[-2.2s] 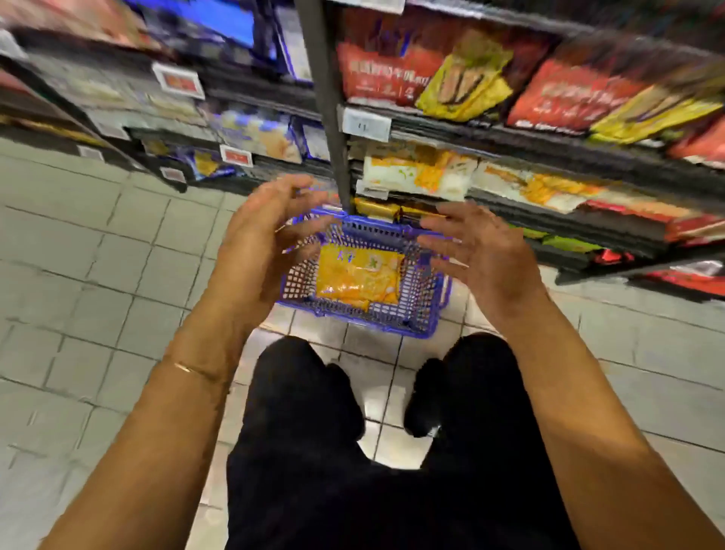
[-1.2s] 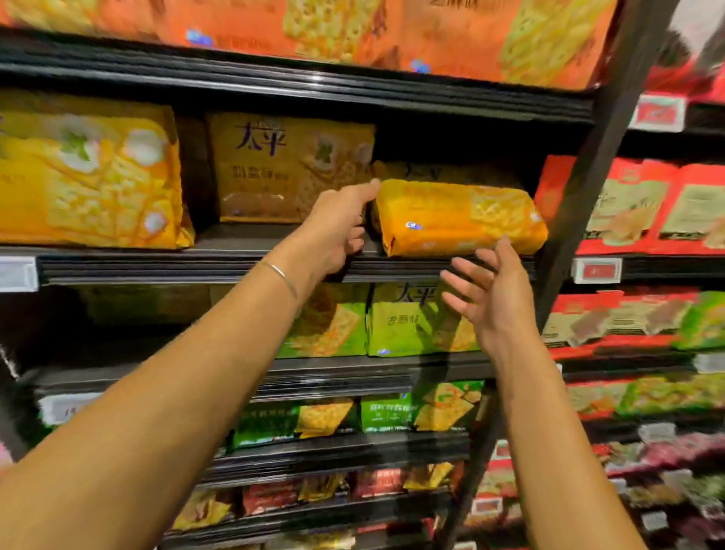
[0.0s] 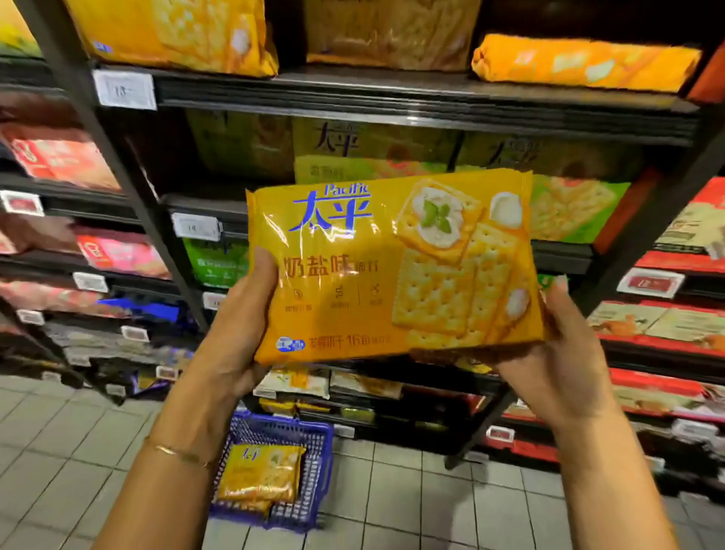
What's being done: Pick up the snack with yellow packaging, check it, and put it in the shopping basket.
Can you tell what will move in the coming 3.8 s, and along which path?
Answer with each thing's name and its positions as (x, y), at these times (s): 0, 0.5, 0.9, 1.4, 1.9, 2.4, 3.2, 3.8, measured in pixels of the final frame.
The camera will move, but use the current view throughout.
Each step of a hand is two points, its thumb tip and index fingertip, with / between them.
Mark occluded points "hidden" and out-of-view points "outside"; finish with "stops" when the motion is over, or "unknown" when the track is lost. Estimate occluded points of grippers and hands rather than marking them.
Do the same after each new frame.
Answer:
yellow Pacific cracker pack: (394, 266) (337, 337) (320, 349) (331, 356) (333, 365) (357, 370) (356, 345) (348, 280)
left hand: (264, 248)/(305, 257) (191, 331)/(247, 318) (168, 346)/(229, 323) (195, 341)/(244, 327) (208, 355)/(249, 347) (226, 347)/(276, 358) (259, 356)/(269, 324) (210, 307)/(324, 291)
right hand: (539, 273)/(488, 260) (468, 334)/(461, 354) (451, 331)/(429, 346) (454, 330)/(441, 339) (441, 323)/(418, 314) (454, 312)/(441, 292) (468, 309)/(427, 313) (433, 304)/(397, 305)

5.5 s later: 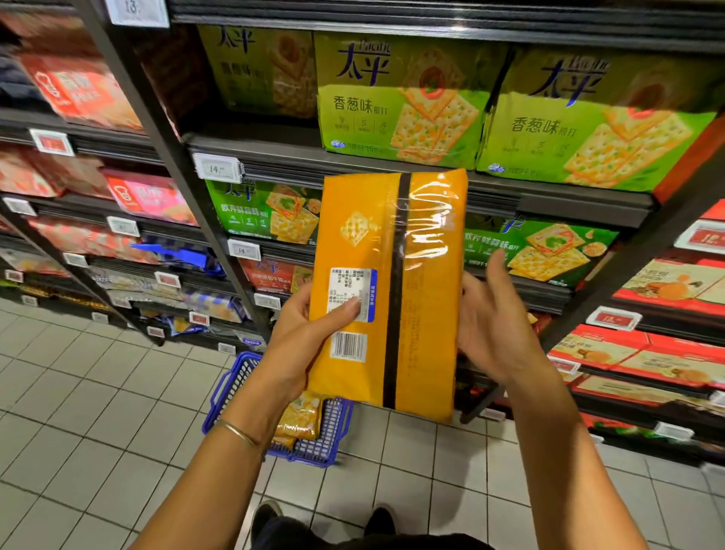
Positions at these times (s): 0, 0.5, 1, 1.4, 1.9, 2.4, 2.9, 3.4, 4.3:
yellow Pacific cracker pack: (389, 291) (404, 261) (420, 228) (375, 267) (372, 322) (339, 350) (372, 281) (373, 298) (297, 316)

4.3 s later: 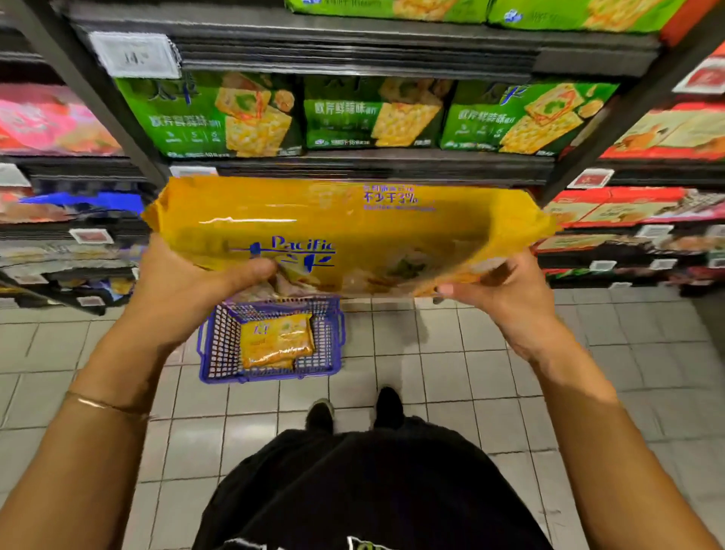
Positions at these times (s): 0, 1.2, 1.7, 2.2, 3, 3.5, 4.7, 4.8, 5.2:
yellow Pacific cracker pack: (351, 236) (574, 268) (600, 246) (644, 64) outside outside outside outside outside
left hand: (278, 269)/(249, 217) (579, 239)/(564, 195) (588, 246)/(528, 215) (574, 76)/(523, 13) outside outside outside outside outside
right hand: (438, 289)/(449, 250) (511, 317)/(495, 315) (712, 231)/(638, 228) outside outside outside outside outside outside

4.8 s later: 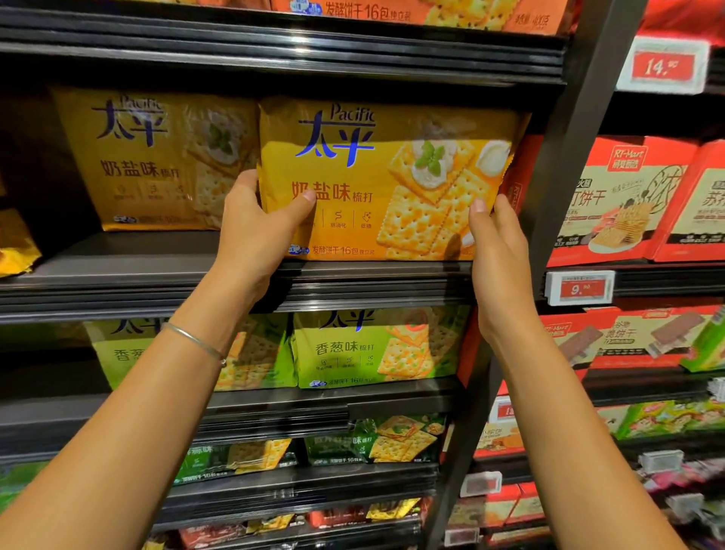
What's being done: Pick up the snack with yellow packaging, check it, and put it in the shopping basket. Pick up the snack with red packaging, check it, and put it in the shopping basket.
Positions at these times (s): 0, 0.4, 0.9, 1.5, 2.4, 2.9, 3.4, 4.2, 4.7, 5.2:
red RT-Mart soda cracker box: (609, 201) (609, 201) (609, 201) (609, 201) (584, 199) (586, 204) (637, 212) (621, 439) (578, 547) outside
left hand: (310, 191)/(288, 176) (303, 186)/(291, 173) (317, 181)/(301, 176) (417, 243)/(388, 204) (671, 215)/(587, 181) (668, 220)/(579, 189) (672, 225)/(585, 192) (630, 437)/(592, 422) outside/(532, 549) outside
right hand: (481, 199)/(505, 189) (482, 211)/(506, 195) (485, 231)/(493, 213) (619, 277)/(599, 264) (692, 214)/(673, 196) (687, 214)/(675, 197) outside outside/(681, 374) (694, 475)/(615, 460) outside

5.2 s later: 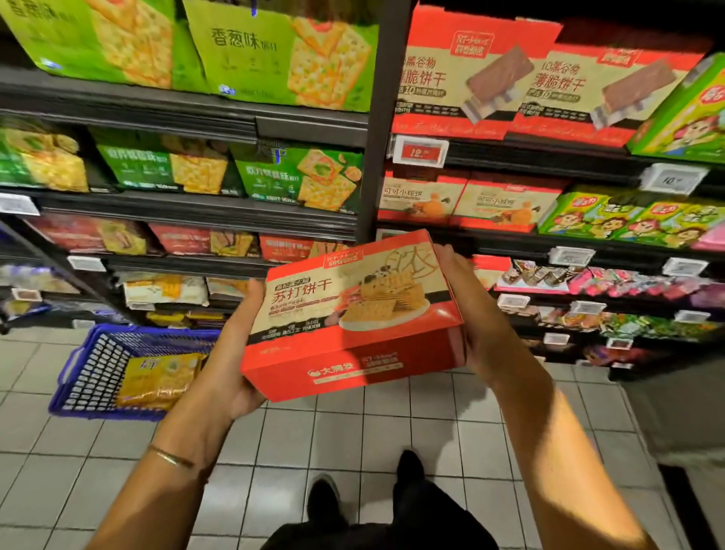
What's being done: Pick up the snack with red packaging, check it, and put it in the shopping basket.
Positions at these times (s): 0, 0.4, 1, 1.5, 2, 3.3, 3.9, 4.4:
red RT-Mart soda cracker box: (353, 314) (346, 325) (349, 314) (350, 321) (331, 335) (320, 331) (315, 340) (294, 335)
left hand: (255, 279)/(303, 291) (256, 287)/(296, 304) (290, 365)/(281, 284) (299, 349)/(284, 272) (241, 306)/(259, 303) (246, 326)/(256, 324) (206, 328)/(211, 275) (277, 336)/(260, 270)
right hand: (440, 245)/(415, 249) (424, 276)/(400, 273) (402, 342)/(410, 270) (414, 343)/(403, 282) (408, 285)/(373, 307) (423, 287)/(372, 307) (394, 306)/(372, 300) (358, 304)/(334, 317)

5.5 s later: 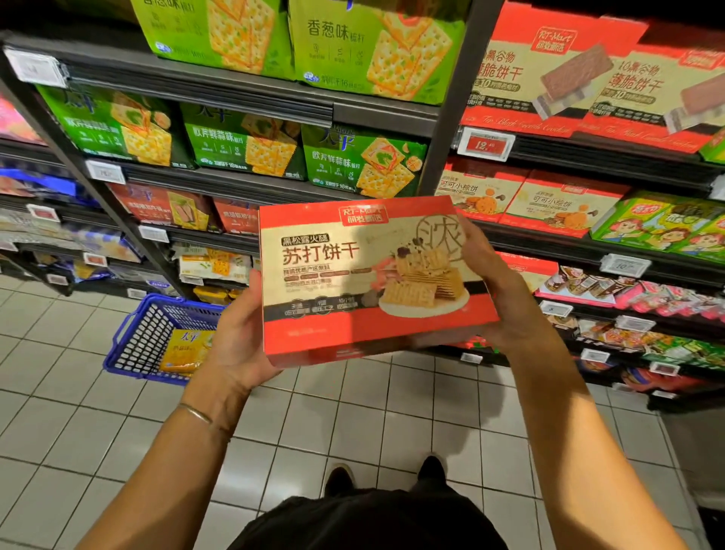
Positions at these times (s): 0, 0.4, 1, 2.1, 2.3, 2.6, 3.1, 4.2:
red RT-Mart soda cracker box: (374, 279) (357, 287) (355, 312) (377, 304) (380, 290) (373, 273) (378, 282) (384, 292)
left hand: (290, 274)/(331, 269) (291, 271)/(335, 277) (294, 240)/(317, 263) (355, 277)/(381, 306) (350, 287)/(371, 293) (351, 288)/(353, 271) (349, 295)/(353, 283) (357, 315)/(328, 258)
right hand: (483, 235)/(430, 222) (466, 240)/(425, 249) (370, 313)/(353, 277) (401, 274)/(370, 302) (403, 277)/(375, 285) (410, 267)/(381, 271) (440, 261)/(402, 262) (407, 316)/(426, 257)

